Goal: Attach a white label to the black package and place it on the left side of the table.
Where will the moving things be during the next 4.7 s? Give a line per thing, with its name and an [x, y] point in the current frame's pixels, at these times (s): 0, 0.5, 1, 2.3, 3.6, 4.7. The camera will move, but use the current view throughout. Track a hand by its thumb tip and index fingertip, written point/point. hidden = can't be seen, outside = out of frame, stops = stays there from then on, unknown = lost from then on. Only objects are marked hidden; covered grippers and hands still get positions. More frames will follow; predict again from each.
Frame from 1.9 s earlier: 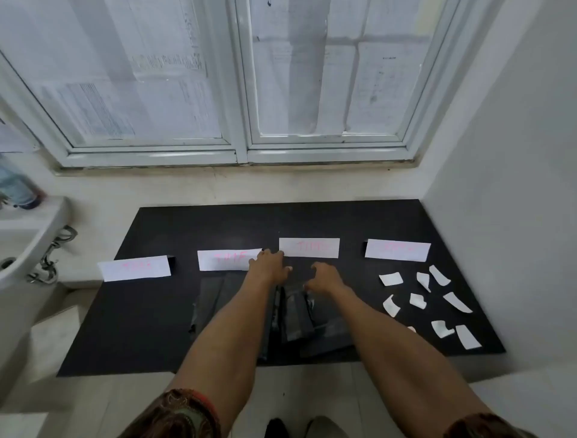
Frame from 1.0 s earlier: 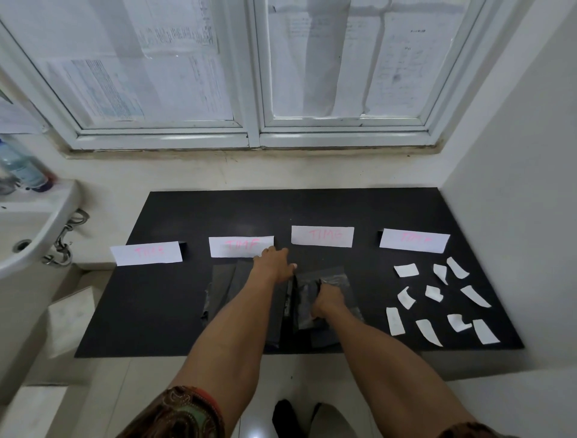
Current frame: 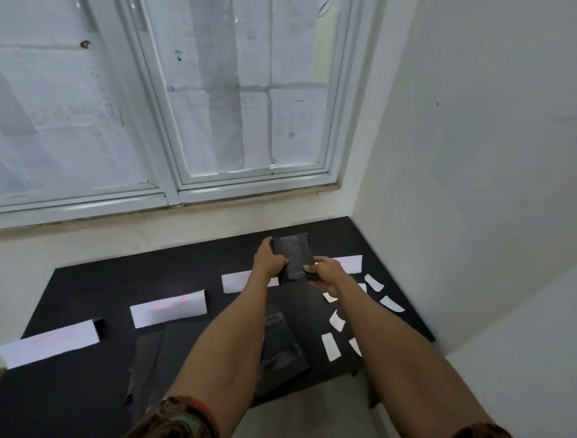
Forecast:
black wrapped package: [293, 256] [326, 248] [321, 245] [288, 238] [184, 268] [176, 270]
white label: [337, 321] [337, 321] [337, 321] [290, 232] [187, 258] [179, 265]
left hand: [284, 263]/[274, 242] [318, 253]/[310, 243] [311, 249]/[303, 241] [280, 238]/[279, 225] [176, 263]/[181, 244] [177, 246]/[187, 251]
right hand: [304, 269]/[307, 260] [336, 258]/[334, 253] [352, 308]/[344, 306] [292, 235]/[297, 220] [194, 248]/[189, 237] [181, 273]/[177, 258]

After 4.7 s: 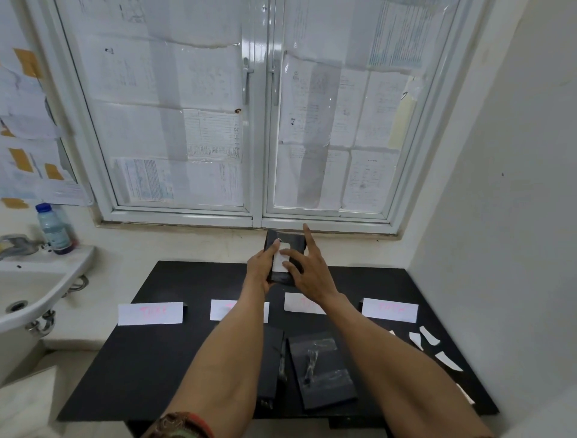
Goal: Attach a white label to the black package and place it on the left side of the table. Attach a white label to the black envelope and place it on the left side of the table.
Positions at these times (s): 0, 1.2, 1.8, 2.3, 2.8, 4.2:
black wrapped package: [284, 257] [261, 266] [185, 354] [181, 360] [183, 353] [183, 353]
white label: [281, 257] [258, 263] [180, 349] [176, 358] stops
black envelope: [269, 363] [269, 363] [269, 363] [269, 363] [251, 358] [379, 326]
left hand: [281, 244]/[282, 252] [253, 279]/[259, 255] [163, 354]/[166, 344] [169, 354]/[168, 357] [229, 334]/[234, 333] [368, 305]/[365, 304]
right hand: [284, 262]/[281, 252] [256, 274]/[262, 242] [185, 367]/[188, 360] [177, 361]/[182, 349] [261, 336]/[272, 332] [409, 322]/[406, 327]

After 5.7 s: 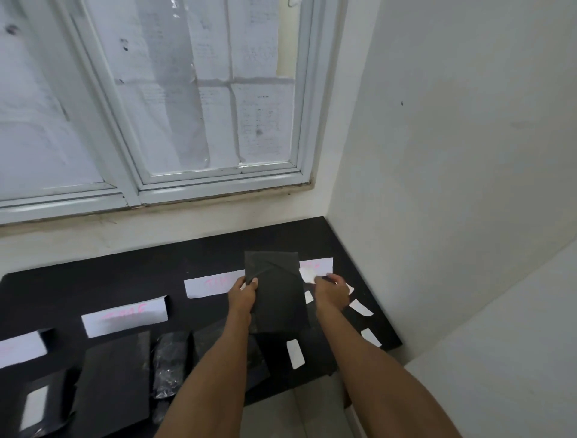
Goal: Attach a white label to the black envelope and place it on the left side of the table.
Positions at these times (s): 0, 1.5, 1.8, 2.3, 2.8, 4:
black envelope: [276, 291] [92, 313] [83, 313] [59, 332] [7, 388] outside
white label: [326, 279] [70, 321] [54, 322] [27, 347] outside outside
left hand: [256, 281]/[256, 278] [35, 360]/[15, 327] [16, 365]/outside outside/[2, 350] outside outside
right hand: [316, 278]/[322, 274] [43, 299]/[89, 300] [37, 332]/[79, 269] [18, 375]/[19, 338] outside outside

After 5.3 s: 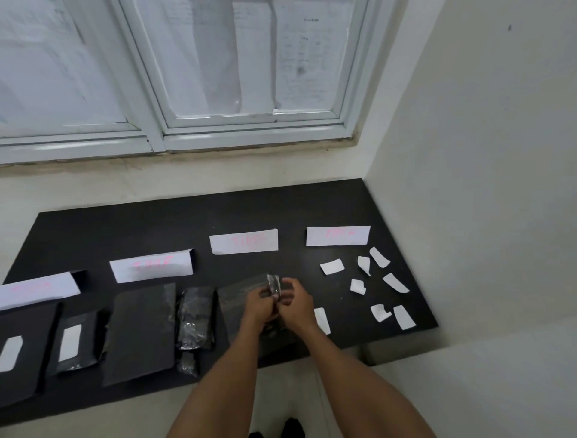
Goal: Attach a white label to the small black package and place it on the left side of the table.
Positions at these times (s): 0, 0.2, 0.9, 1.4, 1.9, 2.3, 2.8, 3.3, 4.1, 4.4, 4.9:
small narrow black package: [274, 289] [293, 284] [295, 268] [254, 231] [234, 237] [228, 236] [217, 237] [202, 249] [91, 311] [45, 337] [5, 350]
white label: [322, 321] [322, 321] [311, 262] [262, 225] [246, 227] [236, 227] [226, 231] [212, 243] [99, 304] [56, 329] [13, 347]
left hand: [277, 301]/[280, 292] [295, 289]/[293, 283] [291, 273]/[295, 267] [250, 229]/[262, 227] [234, 227]/[243, 230] [223, 223]/[230, 231] [215, 221]/[222, 228] [194, 235]/[198, 236] [98, 321]/[96, 315] [34, 347]/[32, 352] outside
right hand: [280, 307]/[279, 284] [321, 305]/[322, 295] [317, 270]/[327, 264] [265, 231]/[280, 219] [242, 235]/[260, 222] [231, 244]/[244, 225] [221, 255]/[228, 237] [202, 262]/[214, 232] [86, 331]/[94, 324] [37, 358]/[33, 349] outside

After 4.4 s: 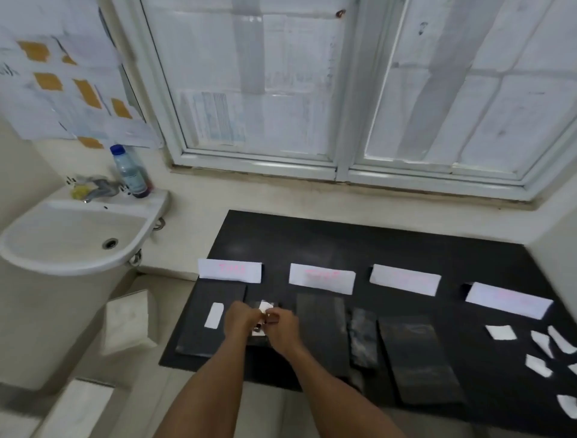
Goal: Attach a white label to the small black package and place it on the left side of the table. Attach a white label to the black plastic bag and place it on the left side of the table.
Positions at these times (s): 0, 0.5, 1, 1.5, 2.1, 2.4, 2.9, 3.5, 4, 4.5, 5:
small narrow black package: [264, 312] [221, 313] [221, 314] [219, 315] stops
white label: [265, 308] [222, 311] [220, 313] [217, 315] [214, 312] [216, 317] stops
flat black plastic bag: [420, 359] [420, 359] [420, 359] [420, 359] [420, 359] [420, 359] [411, 357] [422, 350] [454, 341] [449, 327] [459, 290]
white label: [501, 332] [501, 332] [501, 332] [501, 332] [501, 332] [501, 332] [501, 332] [501, 332] [497, 332] [497, 306] [469, 288]
left hand: [265, 319]/[258, 322] [215, 325]/[214, 316] [205, 315]/[208, 311] [216, 311]/[218, 301] [213, 314]/[202, 299] [259, 299]/[262, 283] [386, 339]/[381, 340] [430, 342]/[421, 341] [452, 324]/[458, 319] [448, 309]/[452, 306] [456, 274]/[456, 272]
right hand: [266, 328]/[261, 320] [219, 330]/[215, 326] [212, 321]/[216, 314] [214, 314]/[214, 313] [211, 319]/[222, 307] [284, 296]/[293, 287] [422, 344]/[439, 343] [466, 356]/[464, 366] [522, 337]/[522, 332] [528, 309]/[525, 298] [499, 280]/[492, 264]

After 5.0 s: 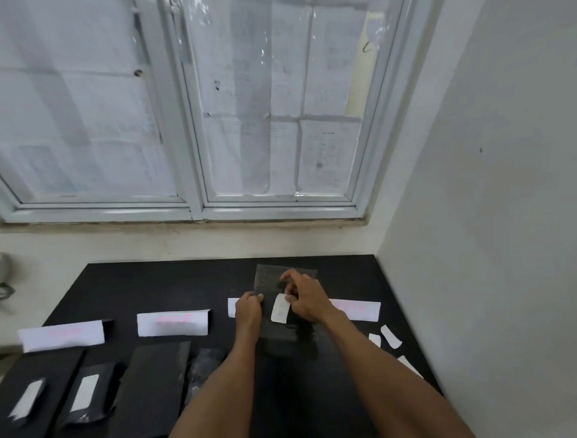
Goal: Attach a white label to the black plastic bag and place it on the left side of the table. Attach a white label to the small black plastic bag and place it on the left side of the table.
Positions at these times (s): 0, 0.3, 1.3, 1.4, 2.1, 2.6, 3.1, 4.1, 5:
flat black plastic bag: [286, 310] [265, 315] [178, 322] [160, 329] outside outside outside [18, 396] hidden
white label: [280, 308] [261, 303] [180, 306] [161, 314] outside outside outside [18, 389] hidden
small shiny black plastic bag: [203, 371] [203, 371] [203, 371] [203, 371] [203, 371] [203, 371] [203, 371] [211, 372] [324, 363]
left hand: [261, 298]/[265, 296] [238, 299]/[243, 297] [156, 299]/[163, 299] [150, 299]/[150, 304] outside outside outside [196, 359]/[199, 359] [320, 355]/[322, 355]
right hand: [289, 297]/[281, 283] [264, 292]/[254, 276] [179, 321]/[185, 287] [160, 331]/[165, 295] [21, 401]/[69, 352] [9, 407]/[48, 371] [18, 404]/[50, 379] [207, 370]/[213, 372] [369, 367]/[373, 355]

